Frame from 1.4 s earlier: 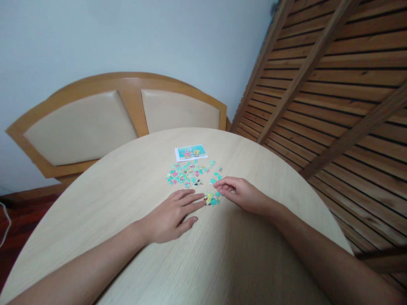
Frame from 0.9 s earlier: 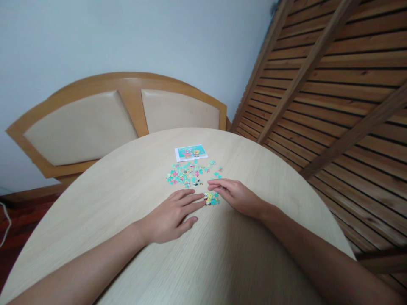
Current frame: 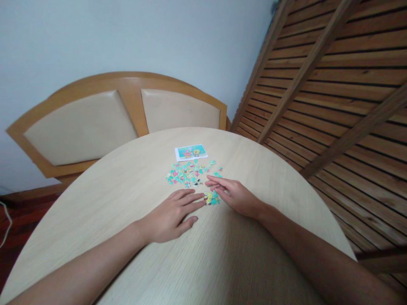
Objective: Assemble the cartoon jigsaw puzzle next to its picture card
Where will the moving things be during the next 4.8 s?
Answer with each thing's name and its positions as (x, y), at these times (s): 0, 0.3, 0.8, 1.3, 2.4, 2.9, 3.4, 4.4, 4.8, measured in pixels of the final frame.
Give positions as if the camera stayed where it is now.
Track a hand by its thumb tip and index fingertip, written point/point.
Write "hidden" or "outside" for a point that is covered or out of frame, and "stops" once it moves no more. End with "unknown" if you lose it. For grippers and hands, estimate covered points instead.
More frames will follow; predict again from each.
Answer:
teal puzzle piece: hidden hidden hidden hidden (217, 181) (203, 193) (198, 199) (196, 195) hidden
puzzle piece with black patch: (200, 181) (200, 181) (200, 181) (200, 181) (200, 181) (200, 181) (200, 181) (200, 182) (213, 186)
left hand: (195, 219)/(209, 203) (195, 219)/(209, 203) (196, 219)/(210, 203) (195, 219)/(209, 202) (195, 219)/(209, 201) (196, 198)/(200, 194) (195, 196)/(198, 200) (192, 198)/(196, 193) (203, 220)/(216, 209)
right hand: (216, 189)/(205, 176) (216, 190)/(203, 176) (219, 190)/(208, 182) (225, 179)/(216, 175) (218, 183)/(217, 182) (205, 194)/(203, 188) (204, 203)/(201, 196) (203, 204)/(200, 182) (215, 189)/(212, 186)

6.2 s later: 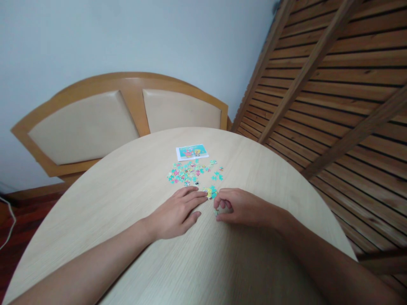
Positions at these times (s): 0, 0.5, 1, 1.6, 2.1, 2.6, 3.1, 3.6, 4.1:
puzzle piece with black patch: (218, 213) (211, 204) stops
puzzle piece with black patch: (196, 183) (196, 183) (196, 183) (198, 186) (208, 207) stops
left hand: (198, 213)/(212, 200) (198, 213)/(212, 200) (199, 213)/(212, 200) (195, 204)/(200, 190) (199, 212)/(210, 212) stops
right hand: (218, 217)/(216, 210) (212, 207)/(210, 202) (216, 204)/(212, 200) (216, 200)/(209, 198) (217, 199)/(211, 196) (211, 207)/(208, 201) (210, 208)/(208, 204) (212, 205)/(209, 201) (220, 204)/(213, 196)

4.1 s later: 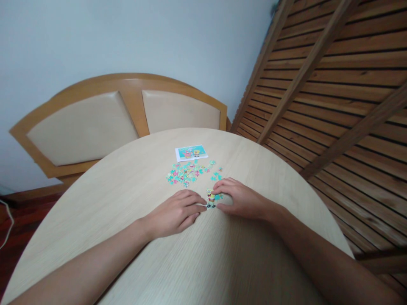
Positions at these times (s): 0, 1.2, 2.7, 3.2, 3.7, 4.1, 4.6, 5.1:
teal and yellow puzzle piece: hidden hidden hidden (189, 178) (192, 191) (194, 192) (198, 194) (201, 194)
left hand: (199, 214)/(210, 212) (183, 191)/(185, 182) (171, 183)/(176, 173) (186, 192)/(191, 180) (189, 197)/(194, 188) (198, 216)/(205, 199) (194, 211)/(201, 199) (197, 203)/(204, 202)
right hand: (219, 204)/(212, 196) (223, 180)/(220, 171) (222, 182)/(219, 172) (222, 183)/(218, 172) (222, 183)/(219, 172) (222, 183)/(219, 172) (221, 183)/(219, 172) (212, 197)/(209, 187)

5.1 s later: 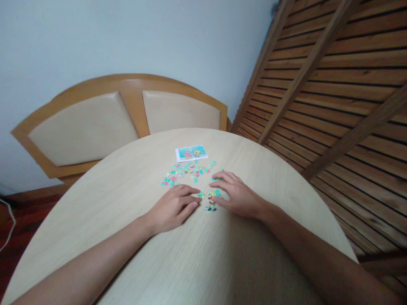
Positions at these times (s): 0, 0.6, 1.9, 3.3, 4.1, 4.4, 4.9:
left hand: (198, 203)/(204, 203) (200, 207)/(207, 205) (181, 183)/(180, 180) (184, 189)/(187, 180) (177, 185)/(180, 176) (185, 191)/(189, 180) (183, 192)/(187, 191)
right hand: (212, 198)/(210, 187) (208, 210)/(205, 196) (211, 200)/(206, 189) (216, 188)/(213, 177) (216, 188)/(213, 177) (216, 188)/(212, 177) (219, 186)/(213, 177)

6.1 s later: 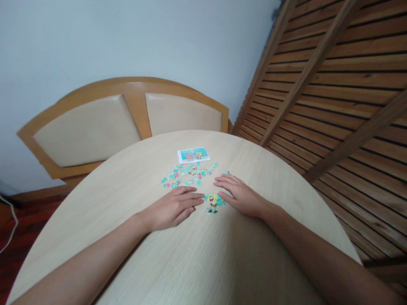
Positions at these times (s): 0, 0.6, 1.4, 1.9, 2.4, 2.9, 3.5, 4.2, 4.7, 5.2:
assembled yellow cartoon puzzle section: (214, 202) (214, 202) (214, 202) (214, 202) (214, 202) (214, 202) (211, 203) (208, 208) stops
teal and pink puzzle piece: hidden hidden hidden (190, 174) (195, 195) (198, 202) (193, 207) (199, 208) stops
left hand: (193, 209)/(207, 203) (190, 199)/(195, 192) (188, 188)/(186, 180) (189, 195)/(192, 176) (192, 201)/(200, 197) (194, 203)/(204, 200) (194, 207)/(197, 207) (201, 207)/(203, 207) stops
right hand: (218, 193)/(211, 186) (218, 193)/(211, 186) (217, 192)/(211, 185) (215, 193)/(209, 186) (215, 193)/(210, 185) (216, 194)/(210, 185) (215, 208)/(208, 195) (210, 219)/(202, 204) stops

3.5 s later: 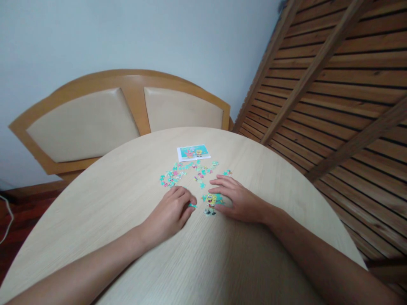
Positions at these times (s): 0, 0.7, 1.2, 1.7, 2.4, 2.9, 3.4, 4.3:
assembled yellow cartoon puzzle section: (212, 202) (208, 209) (208, 210) (208, 210) (206, 211) (207, 208) stops
left hand: (194, 206)/(196, 206) (201, 207)/(203, 206) (202, 210)/(204, 209) (201, 210)/(203, 208) (193, 197)/(196, 197) (190, 196)/(194, 187) (193, 200)/(199, 184) (192, 196)/(197, 186)
right hand: (215, 207)/(208, 194) (209, 219)/(202, 204) (208, 221)/(199, 204) (209, 220)/(200, 204) (209, 220)/(200, 204) (209, 222)/(202, 211) (208, 211)/(202, 200) (197, 177)/(193, 169)

